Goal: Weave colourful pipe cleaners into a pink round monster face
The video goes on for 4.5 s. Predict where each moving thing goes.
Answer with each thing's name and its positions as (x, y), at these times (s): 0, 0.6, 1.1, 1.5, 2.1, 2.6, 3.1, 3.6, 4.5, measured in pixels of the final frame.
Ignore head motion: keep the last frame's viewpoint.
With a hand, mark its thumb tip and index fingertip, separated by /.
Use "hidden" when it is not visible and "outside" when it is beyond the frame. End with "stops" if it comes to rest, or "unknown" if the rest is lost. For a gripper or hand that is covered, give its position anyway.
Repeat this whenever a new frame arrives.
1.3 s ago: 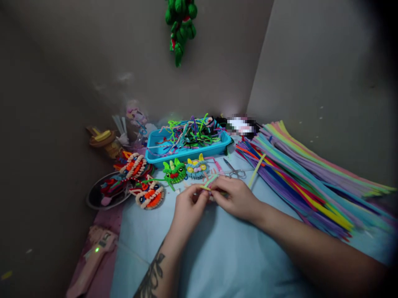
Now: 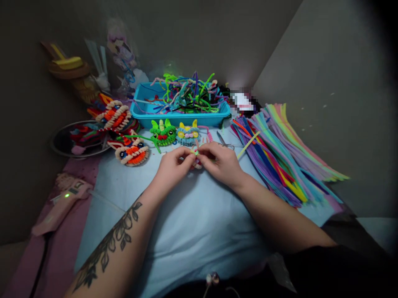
pale yellow pipe cleaner: (243, 151) (243, 150) (245, 150) (246, 153) (246, 158) (247, 157) (246, 157) (249, 157) (244, 154)
right hand: (200, 156)/(197, 153) (202, 156)/(193, 146) (203, 158)/(193, 147) (205, 160)/(197, 153) (204, 162)/(189, 151) (204, 163)/(192, 154) (197, 163)/(194, 149) (201, 158)/(191, 151) (204, 154)/(198, 158)

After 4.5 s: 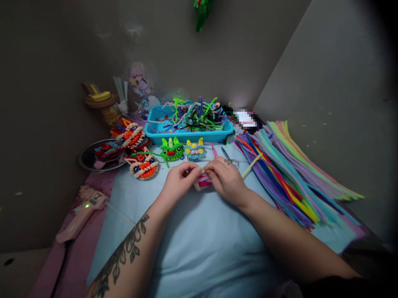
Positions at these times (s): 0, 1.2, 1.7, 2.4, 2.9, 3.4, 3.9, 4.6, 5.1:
pink woven pipe-cleaner monster face: (203, 181) (201, 181) (199, 179) (202, 174) (194, 160) (201, 161) (199, 171) (199, 170) (200, 168)
pale yellow pipe cleaner: (247, 171) (245, 170) (246, 171) (249, 166) (213, 198) (157, 198) (136, 166) (139, 168) (146, 161)
left hand: (201, 170)/(202, 174) (205, 169)/(193, 159) (202, 167)/(186, 164) (200, 170)/(195, 163) (194, 172)/(197, 170) (203, 173)/(200, 162) (199, 165)/(196, 165) (196, 164)/(193, 164) (194, 163)/(188, 165)
right hand: (210, 170)/(204, 173) (206, 173)/(198, 172) (202, 174)/(201, 173) (210, 166)/(203, 162) (200, 179)/(196, 175) (199, 179)/(189, 173) (202, 167)/(200, 165) (201, 164)/(204, 165) (206, 160)/(206, 165)

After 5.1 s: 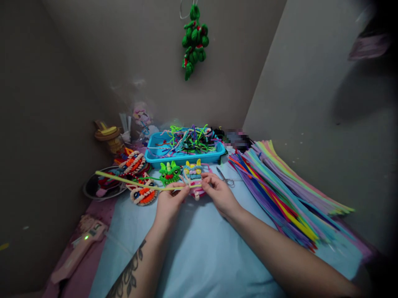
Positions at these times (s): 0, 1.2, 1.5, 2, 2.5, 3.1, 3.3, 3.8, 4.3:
pink woven pipe-cleaner monster face: (197, 190) (198, 190) (198, 191) (200, 192) (199, 192) (198, 194) (202, 198) stops
pale yellow pipe cleaner: (147, 187) (144, 192) (143, 192) (141, 199) (138, 204) (138, 197) (150, 220) (144, 213) (150, 223)
left hand: (191, 186)/(186, 188) (193, 187)/(188, 188) (194, 186)/(188, 189) (194, 190)/(189, 193) (193, 189)/(186, 193) (193, 191)/(187, 194) (201, 198)/(197, 202) stops
right hand: (202, 182)/(203, 187) (203, 181)/(203, 187) (203, 181)/(204, 187) (203, 184)/(202, 185) (202, 189)/(202, 188) (205, 186)/(204, 177) (199, 193)/(196, 188) (203, 188)/(202, 192) (201, 190)/(199, 192)

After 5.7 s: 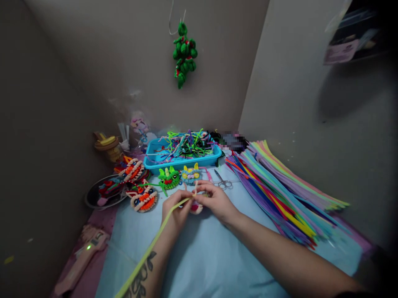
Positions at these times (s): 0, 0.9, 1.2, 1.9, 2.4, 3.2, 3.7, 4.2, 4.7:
pink woven pipe-cleaner monster face: (197, 204) (199, 200) (192, 207) (197, 203) (199, 200) (198, 197) (207, 207) (213, 209) (208, 203)
pale yellow pipe cleaner: (159, 233) (157, 187) (164, 180) (182, 180) (188, 177) (200, 172) (213, 177) (214, 172) (215, 171)
left hand: (193, 198)/(193, 199) (180, 191)/(181, 192) (181, 191)/(180, 194) (174, 188)/(175, 187) (193, 198)/(195, 197) (190, 197)/(194, 197) (198, 203)/(203, 202) (210, 212)/(217, 204) (201, 204)/(205, 205)
right hand: (193, 196)/(194, 195) (201, 196)/(199, 201) (201, 208)/(197, 216) (198, 196)/(201, 200) (198, 195)/(198, 198) (207, 179)/(207, 175) (206, 179)/(205, 183) stops

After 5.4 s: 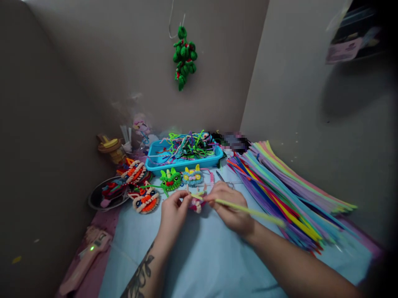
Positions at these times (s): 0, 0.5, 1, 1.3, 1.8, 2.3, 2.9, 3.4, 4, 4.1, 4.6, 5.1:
pink woven pipe-cleaner monster face: (197, 203) (196, 208) (193, 202) (196, 201) (197, 201) (199, 209) (202, 211) (203, 212) (199, 207) (199, 207) (202, 204) (207, 216)
pale yellow pipe cleaner: (238, 207) (203, 240) (206, 244) (196, 253) (169, 261) (196, 204) (194, 203) (197, 203) (153, 234) (152, 233) (202, 204) (202, 212)
left hand: (190, 196)/(191, 198) (191, 197)/(192, 201) (200, 203)/(191, 198) (202, 205)/(196, 196) (190, 199)/(192, 199) (189, 203)/(195, 205) (187, 199)/(188, 200) (193, 202)/(195, 205) (194, 201)/(194, 202) (193, 201)/(196, 202) (193, 201)/(195, 206) (194, 205)/(194, 210)
right hand: (208, 200)/(202, 202) (202, 207)/(189, 204) (198, 196)/(198, 201) (198, 194)/(200, 200) (199, 196)/(196, 195) (200, 201)/(200, 206) (203, 202)/(206, 207) (203, 201)/(204, 205) (201, 197)/(201, 201) (202, 195)/(199, 198) (204, 199)/(198, 201) (202, 205)/(197, 207)

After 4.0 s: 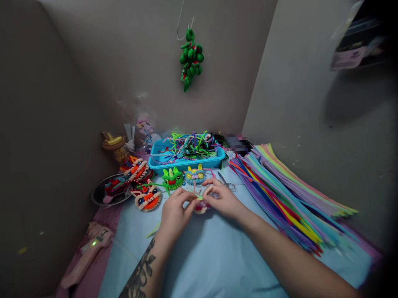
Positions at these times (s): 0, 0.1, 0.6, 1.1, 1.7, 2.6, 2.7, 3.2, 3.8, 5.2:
pink woven pipe-cleaner monster face: (201, 206) (201, 205) (205, 203) (209, 215) (210, 228) (205, 223) (205, 222) (205, 225) (204, 208) (203, 207)
pale yellow pipe cleaner: (155, 231) (155, 230) (205, 203) (204, 211) (154, 222) (158, 215) (158, 214) (158, 215) (155, 223) (147, 250)
left hand: (196, 200)/(197, 200) (196, 200)/(198, 201) (196, 200)/(197, 204) (197, 203)/(197, 209) (200, 204)/(196, 210) (199, 207)/(199, 212) (199, 208)/(200, 214) (199, 212)/(197, 216) (194, 199)/(194, 205) (200, 199)/(195, 193)
right hand: (204, 196)/(203, 200) (205, 195)/(201, 197) (207, 197)/(201, 199) (204, 204)/(200, 206) (202, 205)/(201, 210) (202, 208)/(203, 211) (203, 209)/(203, 212) (203, 216)/(205, 218) (204, 194)/(202, 191) (205, 197)/(201, 193)

